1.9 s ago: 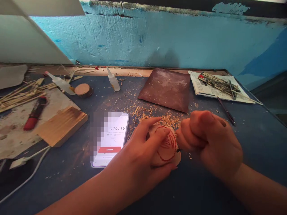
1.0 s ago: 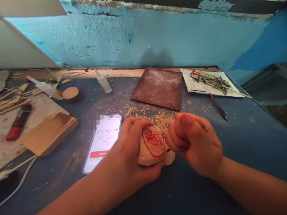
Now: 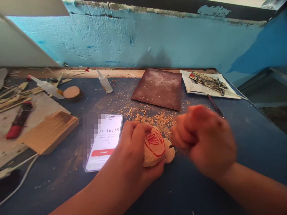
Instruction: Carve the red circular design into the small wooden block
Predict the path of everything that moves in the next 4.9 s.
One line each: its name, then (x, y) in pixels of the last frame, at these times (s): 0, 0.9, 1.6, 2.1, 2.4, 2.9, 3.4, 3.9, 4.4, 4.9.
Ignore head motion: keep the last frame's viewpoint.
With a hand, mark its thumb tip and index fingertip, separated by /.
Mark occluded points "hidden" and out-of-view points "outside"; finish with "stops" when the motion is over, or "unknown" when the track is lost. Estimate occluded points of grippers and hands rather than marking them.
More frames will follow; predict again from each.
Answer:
wooden block with red circular design: (153, 146) (154, 147) (152, 146) (153, 145) (154, 144) (154, 144) (154, 144) (154, 143) (160, 156) (153, 150)
small carving chisel: (173, 146) hidden (171, 140) (176, 143) (174, 143) (171, 144) hidden hidden hidden (181, 126)
left hand: (156, 153)/(154, 132) (156, 154)/(156, 134) (158, 153)/(156, 130) (158, 155)/(163, 142) stops
right hand: (190, 110)/(195, 142) (181, 130)/(185, 158) (165, 117)/(166, 127) (174, 123)/(170, 117) (163, 138)/(157, 137) (177, 121)/(181, 115) (163, 134)/(159, 134) (164, 115)/(163, 109) (169, 110)/(165, 103) (182, 101)/(184, 91)

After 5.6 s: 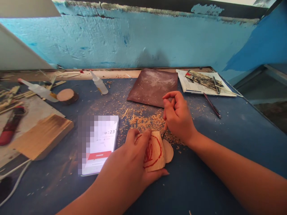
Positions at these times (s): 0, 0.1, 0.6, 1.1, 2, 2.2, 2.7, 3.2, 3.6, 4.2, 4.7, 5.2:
small carving chisel: (165, 127) (166, 128) (163, 141) (165, 128) (163, 138) (165, 127) (162, 126) (163, 142) (164, 129) (161, 130) (164, 146) (163, 127)
left hand: (163, 166)/(149, 132) (163, 166)/(149, 132) (163, 162)/(148, 130) (161, 161)/(147, 128) (160, 160)/(146, 128) stops
right hand: (165, 101)/(164, 101) (164, 102)/(164, 101) (156, 111)/(155, 111) (163, 101)/(163, 102) (158, 109)/(157, 110) (164, 98)/(165, 100) (160, 101)/(160, 103) (155, 110)/(154, 111) (162, 100)/(162, 101) (157, 104)/(157, 105) (154, 112)/(154, 113) (162, 99)/(161, 101)

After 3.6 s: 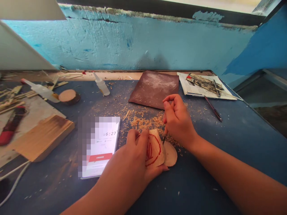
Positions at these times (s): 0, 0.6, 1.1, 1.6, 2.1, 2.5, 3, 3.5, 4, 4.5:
small carving chisel: (166, 131) (162, 132) (165, 149) (164, 129) (162, 132) (162, 132) (164, 136) (163, 130) (163, 134) (163, 134)
left hand: (161, 162)/(147, 132) (160, 162)/(148, 133) (160, 161)/(147, 135) (160, 162)/(148, 133) (160, 162)/(148, 134) (161, 162)/(149, 134) (161, 164)/(149, 137) stops
right hand: (164, 102)/(164, 103) (159, 106)/(158, 107) (156, 114)/(155, 115) (163, 101)/(162, 103) (158, 106)/(157, 108) (156, 107)/(155, 110) (158, 106)/(156, 110) (160, 103)/(158, 107) (159, 108)/(156, 110) (157, 108)/(154, 110)

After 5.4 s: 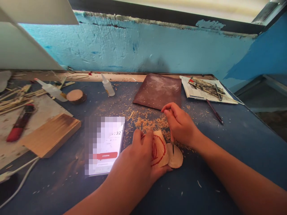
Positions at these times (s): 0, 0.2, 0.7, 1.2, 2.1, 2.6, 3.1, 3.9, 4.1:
wooden block with red circular design: (159, 149) (159, 151) (160, 152) (154, 140) (152, 138) (144, 127) (131, 113) (135, 116) (136, 117)
small carving chisel: (172, 139) (170, 135) (181, 118) (181, 130) (180, 151) hidden hidden (177, 144) hidden
plain round wooden disc: (175, 156) (175, 156) (175, 156) (175, 156) (175, 156) (175, 156) (152, 158) (162, 147) (168, 124)
left hand: (164, 163)/(152, 134) (164, 166)/(154, 133) (168, 167)/(156, 133) (160, 154)/(147, 126) (154, 147)/(147, 121) (154, 133)/(139, 110) (144, 117)/(122, 100) (153, 123)/(126, 105) (154, 124)/(129, 105)
right hand: (164, 110)/(162, 113) (163, 112)/(162, 113) (178, 99)/(176, 104) (203, 89)/(197, 114) (178, 116)/(182, 137) (185, 175)/(172, 146) (164, 171)/(147, 158) (174, 155)/(156, 144) (173, 133)/(162, 120)

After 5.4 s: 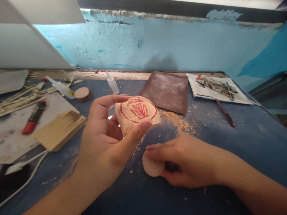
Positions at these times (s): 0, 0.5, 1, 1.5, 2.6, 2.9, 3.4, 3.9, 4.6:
wooden block with red circular design: (137, 115) (139, 115) (146, 129) (150, 132) (153, 130) (154, 131) (156, 131) stops
small carving chisel: hidden hidden hidden (188, 130) (160, 157) hidden hidden hidden hidden
plain round wooden disc: (153, 162) (158, 142) (158, 148) (161, 148) stops
left hand: (153, 122)/(130, 103) (156, 125)/(130, 103) (155, 130)/(145, 114) (157, 142)/(154, 123) (156, 150)/(160, 129) unknown
right hand: (167, 166)/(152, 161) (171, 154)/(160, 149) (167, 148)/(166, 149) (191, 111)/(173, 128) (157, 108)/(155, 145) (181, 84)/(166, 131) (187, 97)/(187, 146) (177, 88)/(178, 123) (174, 88)/(181, 129)

